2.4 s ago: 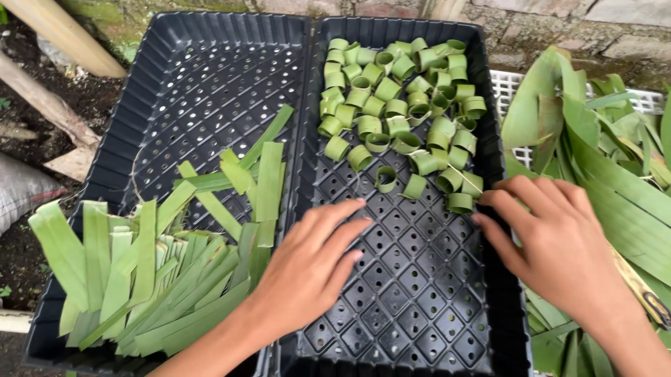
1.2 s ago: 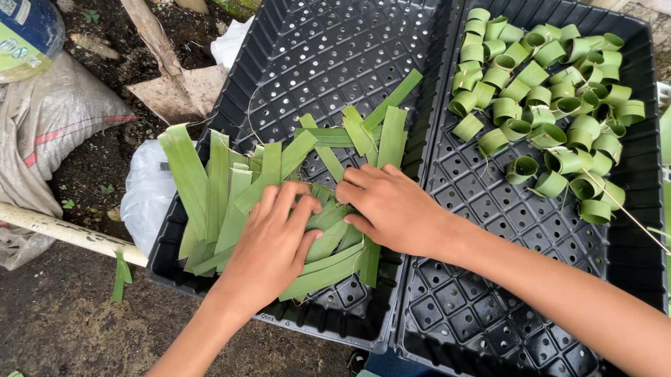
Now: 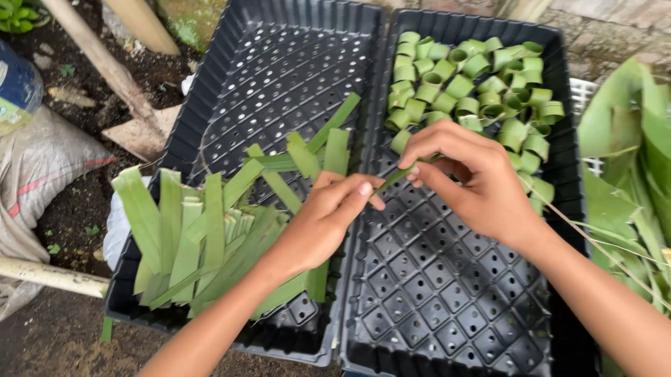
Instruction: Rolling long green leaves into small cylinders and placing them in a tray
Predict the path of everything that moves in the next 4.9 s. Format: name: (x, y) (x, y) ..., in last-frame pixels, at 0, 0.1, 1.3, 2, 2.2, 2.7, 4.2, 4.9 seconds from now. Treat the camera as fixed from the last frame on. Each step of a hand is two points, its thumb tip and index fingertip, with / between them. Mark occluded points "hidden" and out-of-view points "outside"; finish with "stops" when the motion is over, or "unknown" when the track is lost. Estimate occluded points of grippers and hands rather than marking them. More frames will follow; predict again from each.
green leaf strip: (393, 178) (412, 182) (484, 216) (499, 215) (495, 218) (482, 211) (511, 207) (483, 197)
thin wooden skewer: (582, 235) (582, 235) (582, 235) (582, 235) (582, 235) (582, 235) (582, 235) (633, 276)
left hand: (364, 183)/(386, 183) (384, 180)/(402, 184) (465, 207)/(477, 210) (489, 216)/(496, 216) (483, 216)/(496, 208) (458, 210)/(487, 191) (510, 222)/(517, 212) (479, 202)/(478, 202)
right hand: (416, 163)/(402, 168) (445, 163)/(430, 168) (526, 218)/(499, 203) (528, 218)/(525, 188) (518, 224)/(515, 195) (492, 243)/(499, 207) (518, 216)/(518, 228) (528, 202)/(558, 201)

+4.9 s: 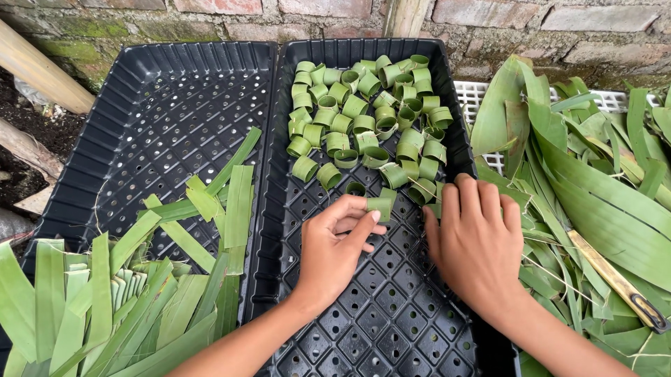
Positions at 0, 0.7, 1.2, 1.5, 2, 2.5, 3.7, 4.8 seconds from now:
green leaf strip: (379, 208) (372, 207) (381, 211) (386, 213) (389, 215) (389, 213) (393, 218) (388, 241)
thin wooden skewer: (533, 264) (464, 232) (465, 240) (466, 241) (462, 235) (467, 241) (467, 243) (481, 234)
left hand: (375, 215)/(375, 214) (373, 212)/(374, 210) (380, 217)/(381, 214) (383, 225)/(383, 222) (386, 230)/(387, 232) (381, 219)/(388, 209) (393, 229)/(395, 231) (380, 227)/(378, 218)
right hand: (424, 206)/(451, 201) (411, 218)/(410, 216) (412, 227)/(399, 218) (410, 230)/(400, 220) (410, 234)/(408, 236) (408, 226)/(406, 229) (409, 227)/(410, 236) (421, 213)/(436, 234)

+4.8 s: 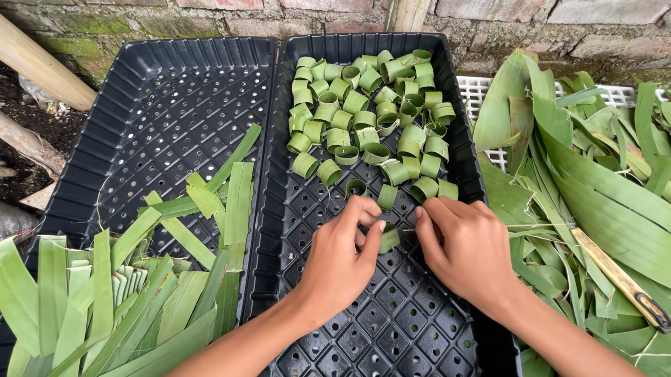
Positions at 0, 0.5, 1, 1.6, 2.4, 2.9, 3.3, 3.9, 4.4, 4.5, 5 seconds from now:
green leaf strip: (183, 305) (183, 305) (183, 305) (183, 305) (183, 305) (171, 266) (162, 302) (177, 291) (157, 249) (167, 262) (327, 271)
thin wooden skewer: (482, 232) (499, 222) stops
green leaf strip: (239, 203) (239, 203) (239, 203) (239, 203) (239, 203) (232, 172) (244, 173) stops
left hand: (379, 226)/(377, 216) (377, 226)/(380, 223) (289, 234)/(296, 234) (169, 318)/(164, 279) (172, 298)/(181, 277) (178, 293)/(180, 277) (168, 278)/(167, 275) (177, 273)/(180, 273) (167, 253)/(178, 253) (160, 243)/(176, 243) (330, 278)/(340, 255)
right hand: (421, 212)/(436, 232) (426, 200)/(438, 221) (406, 205)/(427, 212) (204, 289)/(202, 272) (211, 260)/(212, 259) (207, 214)/(198, 206) (195, 268)/(194, 270) (207, 251)/(210, 250) (183, 231)/(199, 242) (195, 279)/(212, 274) (369, 243)/(340, 240)

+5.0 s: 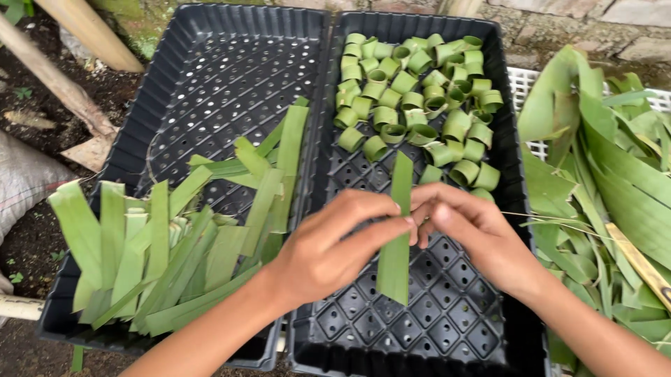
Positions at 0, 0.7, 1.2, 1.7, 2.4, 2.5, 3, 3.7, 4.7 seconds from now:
green leaf strip: (396, 230) (463, 245) (453, 235) (449, 231) (432, 221) (433, 222) (439, 225) (457, 212) (423, 202)
thin wooden skewer: (556, 223) hidden hidden hidden hidden hidden hidden hidden (498, 224)
left hand: (398, 237)/(409, 217) (449, 246)/(457, 238) (437, 227)/(449, 227) (436, 231)/(441, 228) (423, 224)/(436, 206) (423, 226)/(439, 207) (431, 231)/(447, 214) (450, 230)/(454, 219) (419, 212)/(416, 213)
right hand: (433, 210)/(397, 208) (485, 210)/(465, 194) (476, 224)/(444, 204) (458, 230)/(451, 203) (437, 256)/(453, 223) (444, 253)/(449, 228) (450, 243)/(453, 240) (457, 229)/(471, 234) (450, 217)/(457, 216)

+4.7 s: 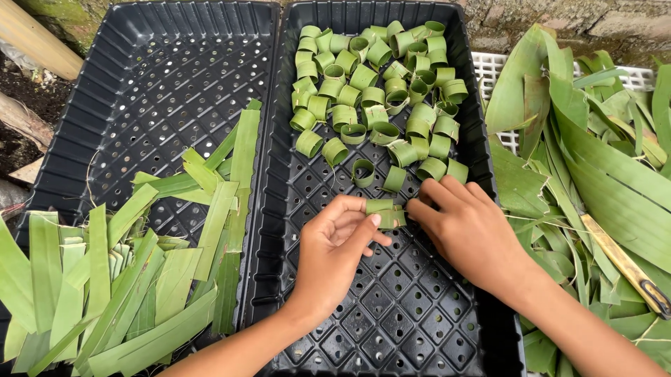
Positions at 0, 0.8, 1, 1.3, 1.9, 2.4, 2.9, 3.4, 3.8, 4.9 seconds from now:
green leaf strip: (379, 208) (371, 204) (378, 209) (388, 217) (369, 198) (370, 199) (385, 210) (391, 218) (390, 214) (390, 220)
thin wooden skewer: (472, 218) (453, 201) (431, 208) (447, 231) (447, 217) (448, 226) (458, 226) (464, 240) (467, 236) (470, 237)
left hand: (377, 218)/(375, 219) (368, 213)/(368, 213) (377, 216)/(378, 214) (388, 226)/(389, 219) (369, 206)/(373, 199) (368, 208)/(370, 203) (382, 221)/(381, 214) (388, 234)/(386, 226) (384, 226)/(391, 214) (374, 219)/(394, 219)
right hand: (416, 218)/(423, 217) (455, 207)/(471, 216) (421, 214)/(409, 210) (400, 230)/(392, 219) (426, 214)/(439, 224) (414, 226)/(436, 237) (409, 231)/(417, 243) (405, 244)/(418, 255) (408, 233)/(417, 244) (409, 229)/(421, 240)

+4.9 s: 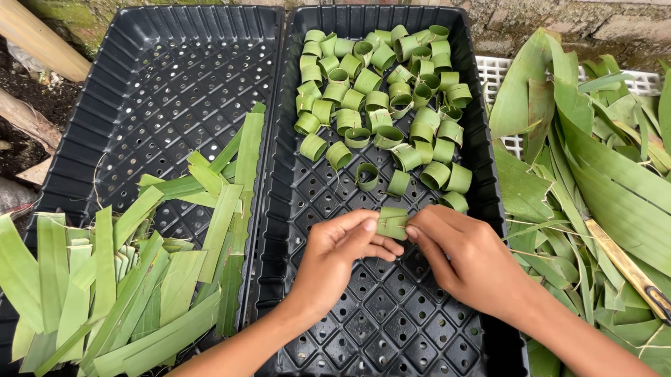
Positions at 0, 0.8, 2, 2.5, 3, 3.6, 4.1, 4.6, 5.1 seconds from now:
green leaf strip: (392, 223) (397, 219) (365, 219) (362, 214) (357, 206) stops
thin wooden skewer: (472, 241) (473, 235) (490, 240) (498, 240) hidden hidden (448, 238) stops
left hand: (376, 223)/(396, 223) (391, 238)/(399, 238) (369, 225)/(367, 206) (361, 231)/(368, 195) (362, 229)/(363, 188) (248, 238)/(253, 219) (180, 278)/(170, 231) (195, 269)/(185, 247) (178, 252)/(165, 209)
right hand: (411, 232)/(423, 243) (411, 234)/(419, 247) (423, 228)/(432, 229) (426, 216)/(443, 225) (431, 213)/(446, 206) (369, 214)/(383, 199) (215, 252)/(191, 235) (212, 244)/(209, 237) (187, 203)/(183, 208)

